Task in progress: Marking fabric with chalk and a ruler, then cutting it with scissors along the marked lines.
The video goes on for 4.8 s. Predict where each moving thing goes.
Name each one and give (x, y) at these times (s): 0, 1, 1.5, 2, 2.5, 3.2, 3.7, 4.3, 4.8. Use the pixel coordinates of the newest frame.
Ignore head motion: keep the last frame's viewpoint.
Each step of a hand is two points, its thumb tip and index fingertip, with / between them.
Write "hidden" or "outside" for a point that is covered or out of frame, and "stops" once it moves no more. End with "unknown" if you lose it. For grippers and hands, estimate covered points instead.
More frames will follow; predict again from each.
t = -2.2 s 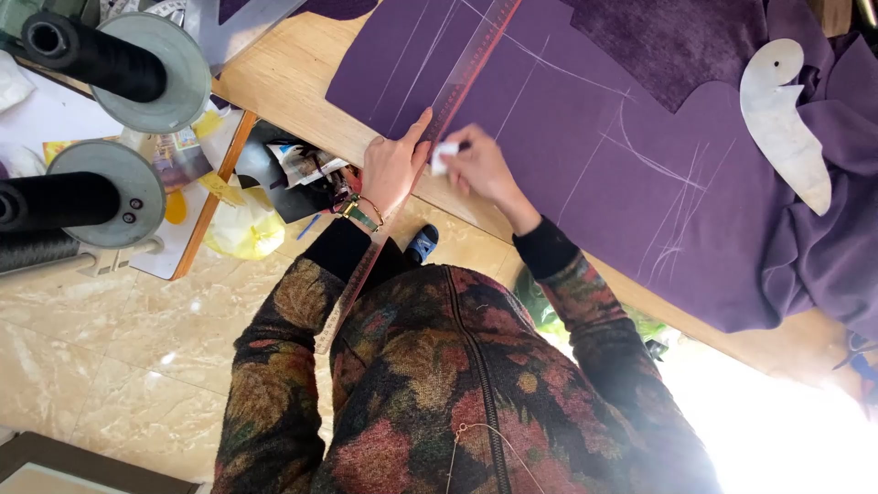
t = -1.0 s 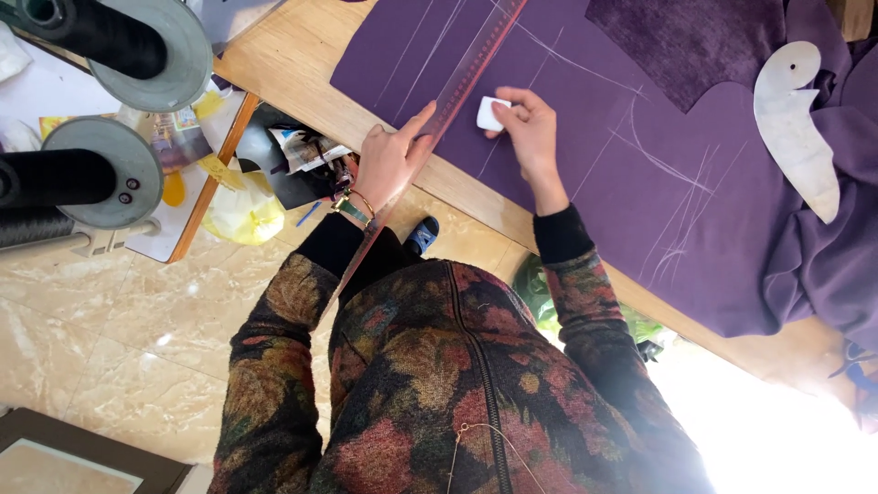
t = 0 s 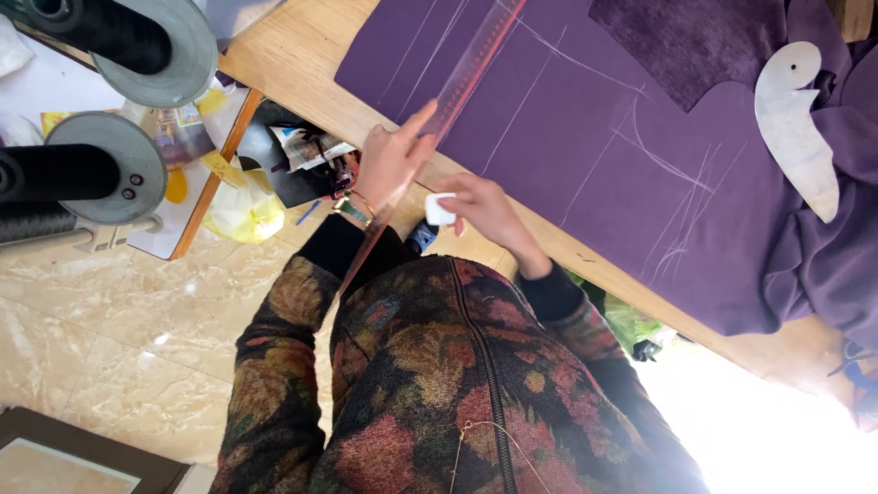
clear ruler with red edge: (428, 144) (543, 201) (551, 217) (554, 220) (553, 218) (551, 218) (551, 217) (540, 200) (445, 141)
white tailor's chalk: (439, 209) (575, 229) (577, 242) (575, 241) (574, 240) (573, 241) (576, 241) (583, 239) (492, 177)
left hand: (437, 142)/(443, 104) (483, 201)/(479, 190) (466, 203)/(456, 159) (463, 211)/(453, 164) (463, 208)/(454, 160) (464, 210)/(453, 161) (464, 210)/(453, 161) (474, 194)/(454, 192) (402, 63)/(414, 55)
right hand: (444, 203)/(436, 184) (574, 221)/(581, 229) (572, 235)/(576, 241) (573, 236)/(579, 241) (571, 233)/(576, 240) (571, 233)/(576, 241) (574, 230)/(578, 238) (577, 227)/(577, 236) (496, 164)/(489, 167)

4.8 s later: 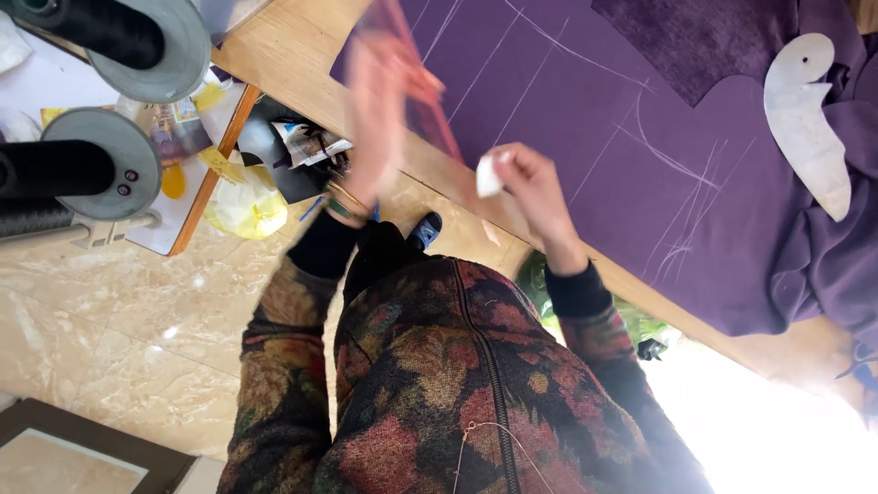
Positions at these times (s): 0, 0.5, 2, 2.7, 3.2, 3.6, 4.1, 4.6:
clear ruler with red edge: (442, 137) (425, 144) (419, 164) (412, 159) (386, 158) (347, 144) (341, 80) (372, 52)
white tailor's chalk: (490, 174) (506, 74) (454, 139) (481, 157) (499, 123) (485, 182) (431, 145) (448, 102)
left hand: (396, 57)/(408, 49) (424, 143)/(427, 109) (428, 141)/(427, 109) (421, 129)/(420, 98) (397, 116)/(386, 84) (345, 111)/(351, 114) (345, 70)/(345, 69) (374, 40)/(382, 4)
right hand: (494, 161)/(487, 164) (512, 77)/(519, 58) (458, 140)/(460, 128) (485, 163)/(483, 146) (503, 131)/(507, 109) (495, 174)/(499, 172) (439, 145)/(443, 146) (451, 105)/(450, 112)

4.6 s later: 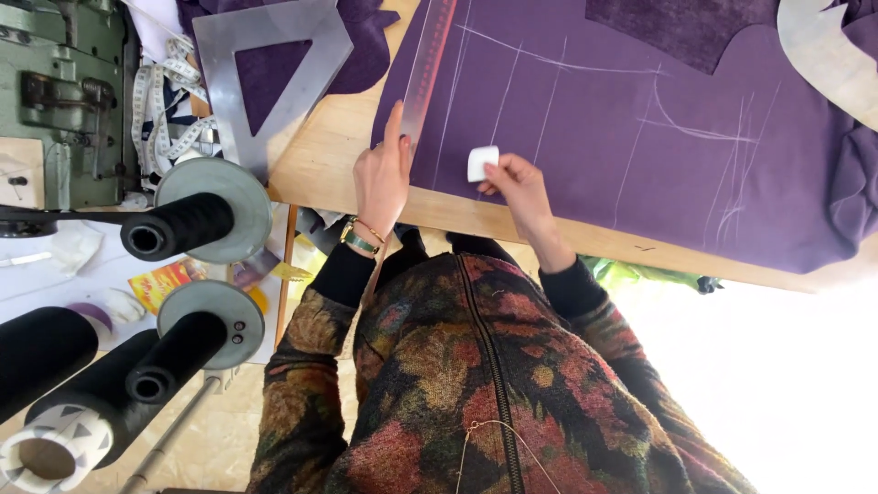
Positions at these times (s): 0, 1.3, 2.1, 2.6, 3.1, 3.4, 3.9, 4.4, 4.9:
clear ruler with red edge: (405, 148) (407, 154) (411, 151) (409, 155) (412, 151) (397, 147) (386, 147) stops
white tailor's chalk: (481, 163) (467, 7) (466, 56) (461, 30) (421, 223) (450, 187) (474, 107) (471, 11) (457, 11)
left hand: (403, 138)/(401, 104) (412, 134)/(402, 96) (415, 132)/(405, 95) (418, 133)/(406, 97) (418, 133)/(407, 99) (407, 133)/(397, 93) (391, 127)/(385, 92) stops
right hand: (486, 166)/(486, 170) (472, 5)/outside (468, 59)/(469, 37) (464, 31)/(465, 12) (424, 225)/(417, 215) (456, 191)/(446, 166) (477, 113)/(480, 91) (477, 14)/outside (462, 14)/outside

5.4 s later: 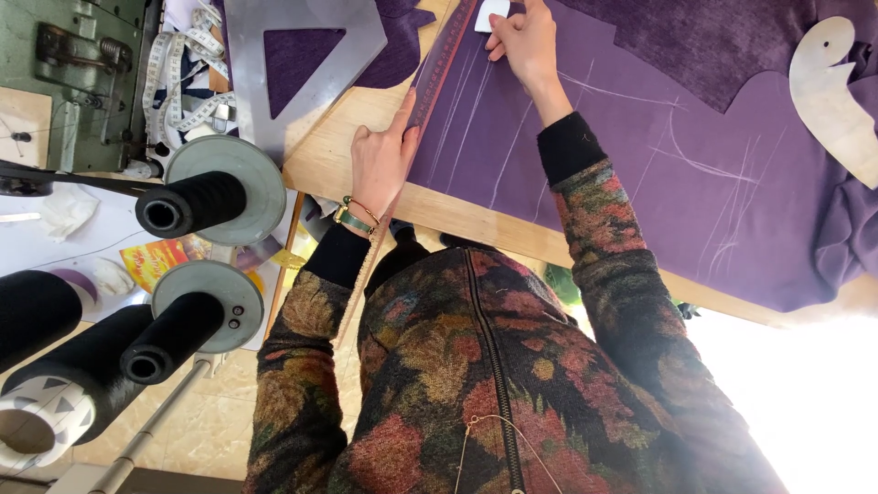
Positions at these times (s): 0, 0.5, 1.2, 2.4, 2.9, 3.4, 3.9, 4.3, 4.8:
white tailor's chalk: (491, 15) (486, 25) (494, 104) (489, 29) (481, 33) (462, 168) (489, 157) stops
right hand: (496, 17)/outside (497, 28)/(496, 7) (499, 106)/(498, 107) (496, 21)/(494, 15) (497, 22)/(491, 17) (462, 166)/(457, 144) (492, 151)/(492, 154) stops

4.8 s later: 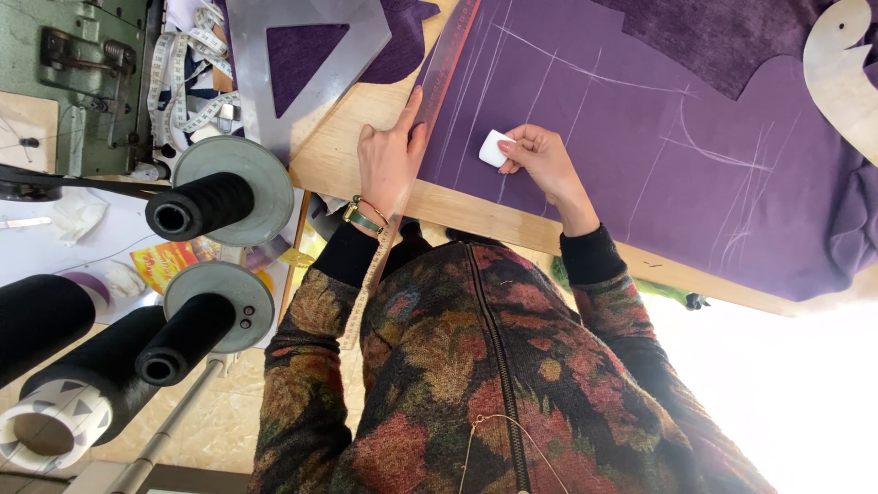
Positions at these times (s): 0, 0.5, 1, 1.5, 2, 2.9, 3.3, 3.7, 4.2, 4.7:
white tailor's chalk: (495, 148) (492, 148) (510, 53) (492, 11) (437, 160) (473, 55) (452, 111) (422, 219) (468, 188) (493, 73)
right hand: (499, 143)/(497, 145) (498, 140)/(498, 146) (515, 54)/(527, 30) (500, 6)/outside (440, 165)/(439, 144) (476, 56)/(483, 40) (451, 115)/(458, 102) (430, 223)/(420, 209) (477, 187)/(469, 190) (501, 64)/(496, 60)

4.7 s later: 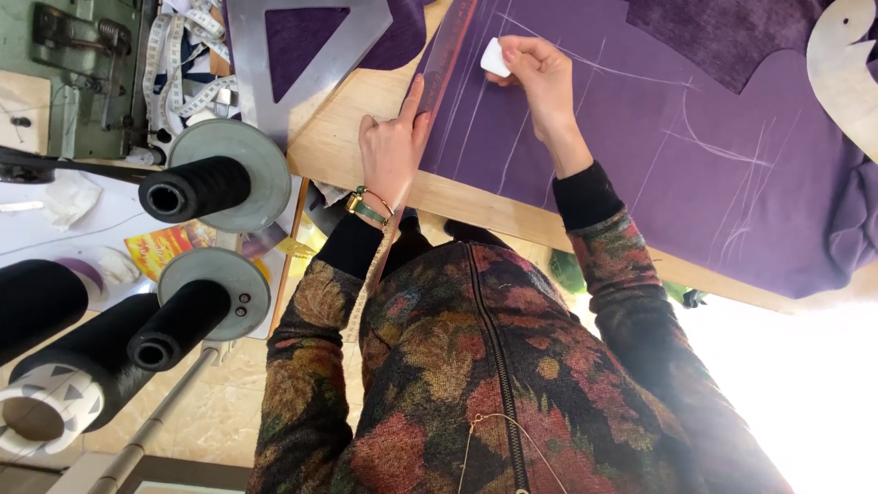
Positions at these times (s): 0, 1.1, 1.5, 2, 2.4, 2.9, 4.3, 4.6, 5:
clear ruler with red edge: (417, 134) (417, 134) (419, 134) (417, 140) (418, 139) (417, 136) (467, 49) (510, 60) (514, 65)
white tailor's chalk: (495, 58) (492, 6) (490, 4) (489, 9) (470, 54) (418, 220) (656, 95) (766, 48) (732, 64)
left hand: (425, 112)/(420, 77) (427, 113)/(420, 77) (429, 113)/(421, 77) (428, 113)/(421, 77) (432, 118)/(422, 78) (428, 115)/(421, 79) (418, 31)/(416, 26) (434, 44)/(422, 37) (444, 55)/(431, 49)
right hand: (504, 49)/(498, 44) outside/(498, 23) (508, 2)/outside (506, 8)/(496, 23) (478, 54)/(474, 38) (420, 219)/(411, 213) (664, 89)/(664, 83) (767, 48)/(770, 50) (734, 65)/(738, 67)

